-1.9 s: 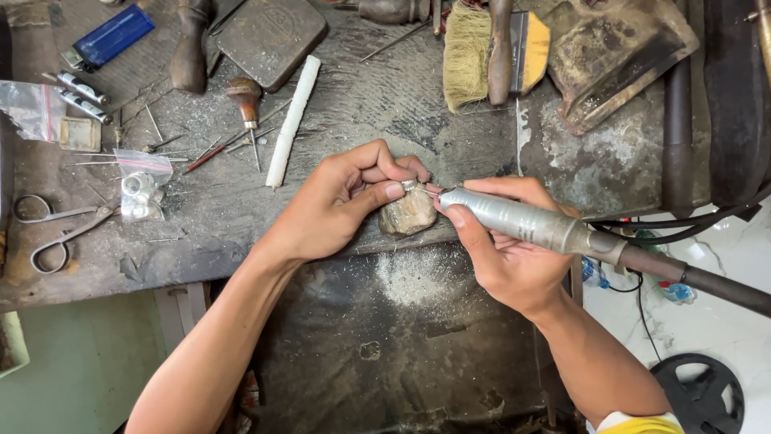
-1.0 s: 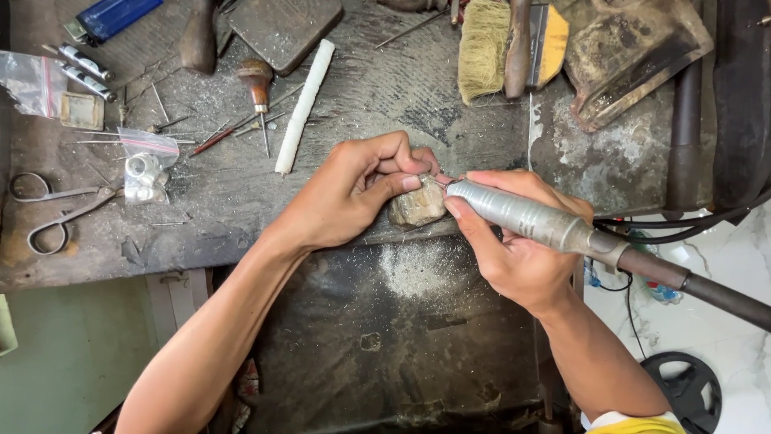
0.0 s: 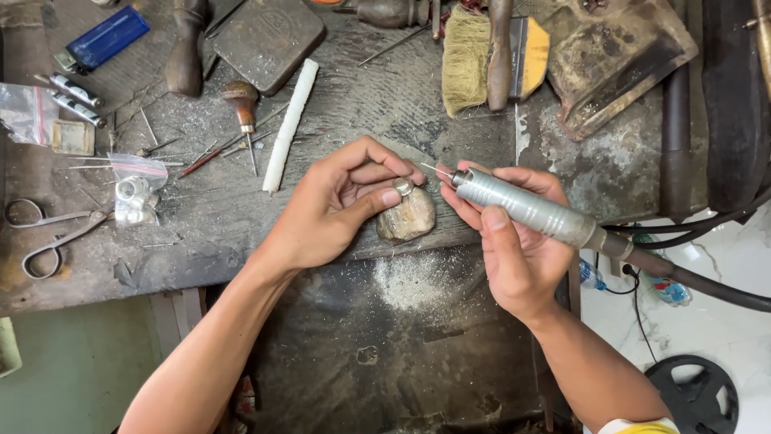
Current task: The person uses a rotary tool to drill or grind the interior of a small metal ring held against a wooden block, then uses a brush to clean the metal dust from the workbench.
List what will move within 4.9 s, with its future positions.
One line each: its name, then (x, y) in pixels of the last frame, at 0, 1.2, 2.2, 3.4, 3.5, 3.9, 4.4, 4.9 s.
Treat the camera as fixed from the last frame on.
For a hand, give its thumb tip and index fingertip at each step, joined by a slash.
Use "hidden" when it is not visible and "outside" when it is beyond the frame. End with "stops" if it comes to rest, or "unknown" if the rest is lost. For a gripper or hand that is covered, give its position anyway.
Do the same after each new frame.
small silver ring: (402, 188) (392, 170) (396, 178) (395, 177) (396, 178) (399, 181) (400, 187) (394, 179)
silver rotary tool handpiece: (530, 210) (519, 208) (513, 208) (505, 209) (506, 210) (505, 208) (515, 206) (515, 215)
left hand: (400, 194)/(408, 179) (382, 164)/(389, 157) (386, 175)/(392, 170) (387, 170)/(393, 167) (388, 170)/(392, 169) (388, 169)/(389, 181) (403, 195)/(399, 181) (393, 190)/(384, 162)
right hand: (487, 213)/(499, 179) (478, 212)/(488, 179) (471, 210)/(479, 180) (467, 212)/(473, 185) (468, 213)/(474, 186) (467, 211)/(474, 183) (475, 209)/(485, 177) (479, 217)/(487, 189)

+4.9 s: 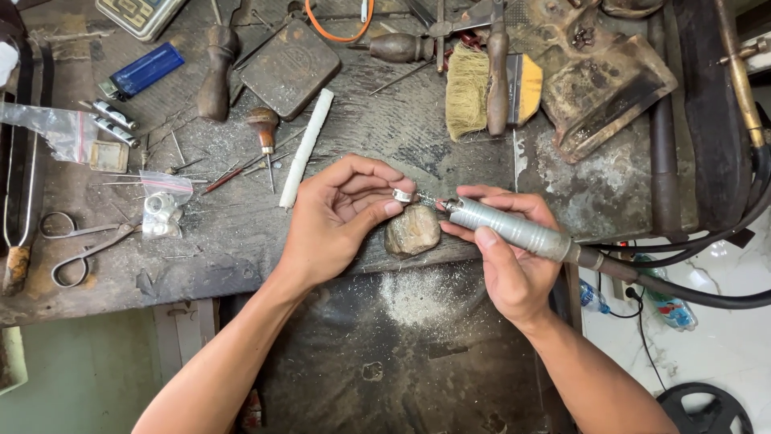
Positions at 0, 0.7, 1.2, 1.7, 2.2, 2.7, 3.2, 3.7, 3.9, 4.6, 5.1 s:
small silver ring: (402, 195) (410, 201) (418, 206) (419, 210) (419, 212) (417, 209) (409, 202) (404, 206) (394, 205) (399, 200) (381, 181)
silver rotary tool handpiece: (514, 229) (521, 240) (521, 238) (513, 241) (510, 246) (528, 255) (523, 203) (521, 205) (523, 205) (527, 208) (530, 209)
left hand: (401, 206)/(394, 180) (410, 213)/(414, 195) (412, 216)/(416, 211) (416, 215)/(417, 214) (414, 215)/(411, 219) (412, 215)/(411, 217) (408, 214)/(398, 190) (411, 221)/(410, 191) (409, 216)/(407, 199) (405, 212)/(400, 174) (388, 194)/(393, 165)
right hand: (480, 231)/(487, 205) (485, 240)/(497, 220) (480, 236)/(493, 220) (466, 234)/(484, 216) (463, 236)/(479, 217) (478, 243)/(490, 222) (481, 205)/(495, 183) (474, 204)/(486, 189) (474, 205)/(486, 190) (470, 207)/(481, 192) (472, 208)/(483, 195)

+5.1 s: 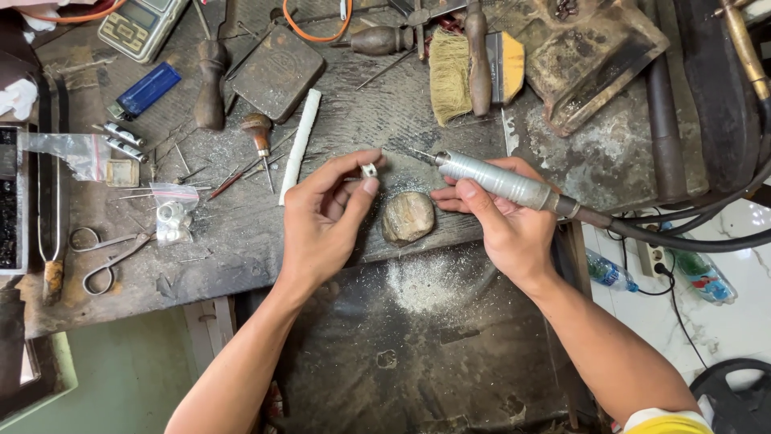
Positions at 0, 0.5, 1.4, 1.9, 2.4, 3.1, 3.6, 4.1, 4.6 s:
small silver ring: (369, 171) (361, 175) (375, 190) (356, 177) (398, 303) (411, 313) (401, 303) hidden hidden
silver rotary tool handpiece: (499, 181) (521, 173) (446, 240) stops
yellow-handled flat brush: (475, 72) (475, 72) (475, 72) (490, 94) (482, 91) (375, 156) (323, 153) (300, 171) (295, 184)
wooden-handled hand tool: (478, 65) (478, 65) (527, 3) outside stops
left hand: (376, 183)/(379, 154) (374, 182)/(372, 155) (388, 202)/(385, 183) (364, 187)/(366, 155) (412, 318)/(396, 297) (414, 323)/(408, 310) (399, 319)/(400, 304) (393, 317)/(398, 299) (390, 316)/(396, 301)
right hand: (460, 190)/(470, 176) (549, 179)/(526, 165) (533, 28)/(537, 7) (466, 120)/(534, 75) (460, 134)/(519, 56) (404, 149)/(379, 143) (373, 137)/(321, 148) (349, 148)/(299, 177) (340, 156)/(283, 191)

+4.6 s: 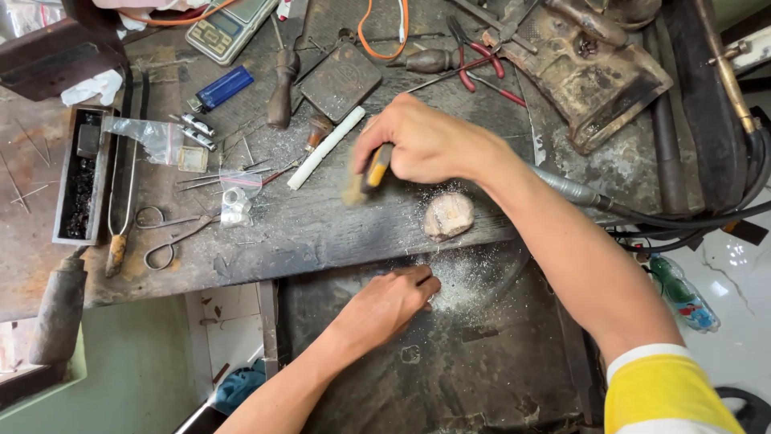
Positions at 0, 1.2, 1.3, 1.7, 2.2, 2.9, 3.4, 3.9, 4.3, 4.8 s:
yellow-handled flat brush: (370, 172) (375, 245) (361, 218) (421, 142) (395, 127) (399, 144) (424, 163) (416, 188) (409, 209) (400, 237)
right hand: (404, 153)/(354, 180) (419, 215)/(353, 245) (411, 202)/(344, 213) (456, 138)/(413, 135) (428, 128)/(368, 127) (441, 148)/(393, 147) (458, 174)/(428, 162) (403, 188)/(389, 142) (407, 201)/(389, 148) (419, 248)/(382, 198)

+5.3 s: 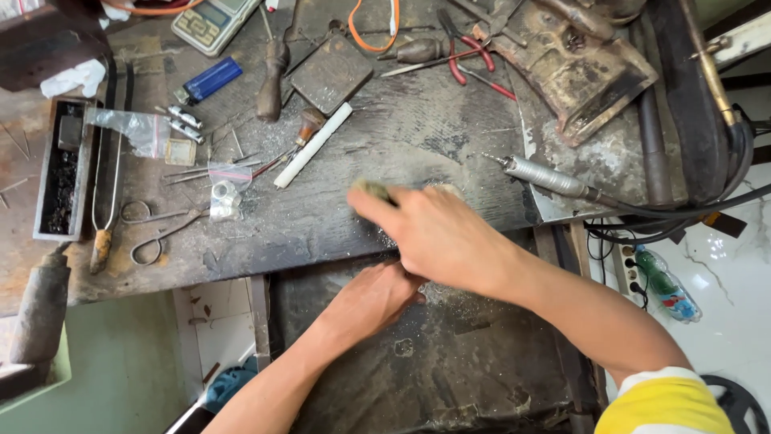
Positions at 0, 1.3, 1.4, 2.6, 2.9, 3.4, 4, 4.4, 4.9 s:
yellow-handled flat brush: (376, 195) (350, 233) (354, 227) (361, 206) (376, 194) (432, 100) (414, 151) (402, 188) (386, 235)
left hand: (405, 291)/(413, 289) (400, 297)/(407, 288) (401, 295)/(408, 286) (418, 304)/(423, 280) (416, 304)/(419, 283) (415, 300)/(421, 283) (411, 298)/(420, 281) (413, 300)/(418, 282) (391, 293)/(399, 294)
right hand: (418, 227)/(360, 201) (393, 238)/(358, 244) (386, 228)/(351, 240) (412, 188)/(353, 209) (422, 172)/(369, 189) (450, 134)/(444, 116) (408, 173)/(399, 115) (404, 205)/(384, 141) (414, 249)/(371, 199)

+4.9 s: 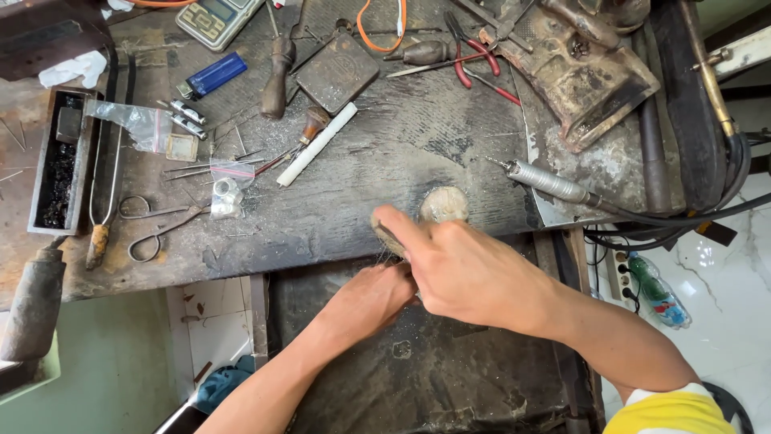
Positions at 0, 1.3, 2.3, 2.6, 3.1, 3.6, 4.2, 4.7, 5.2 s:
yellow-handled flat brush: (392, 237) (394, 157) (458, 209) (453, 209) (458, 240) (500, 219) (454, 263) (438, 132) (388, 194)
left hand: (391, 295)/(400, 296) (415, 303)/(417, 289) (406, 289)/(403, 298) (409, 292)/(406, 295) (409, 291)/(411, 294) (409, 303)/(422, 290) (402, 296)/(417, 293) (408, 308)/(413, 292) (416, 303)/(414, 288)
right hand: (420, 252)/(377, 200) (428, 170)/(393, 166) (510, 205)/(451, 198) (505, 217)/(447, 199) (510, 237)/(451, 233) (523, 239)/(490, 217) (487, 273)/(448, 260) (435, 156)/(449, 154) (392, 213)/(411, 219)

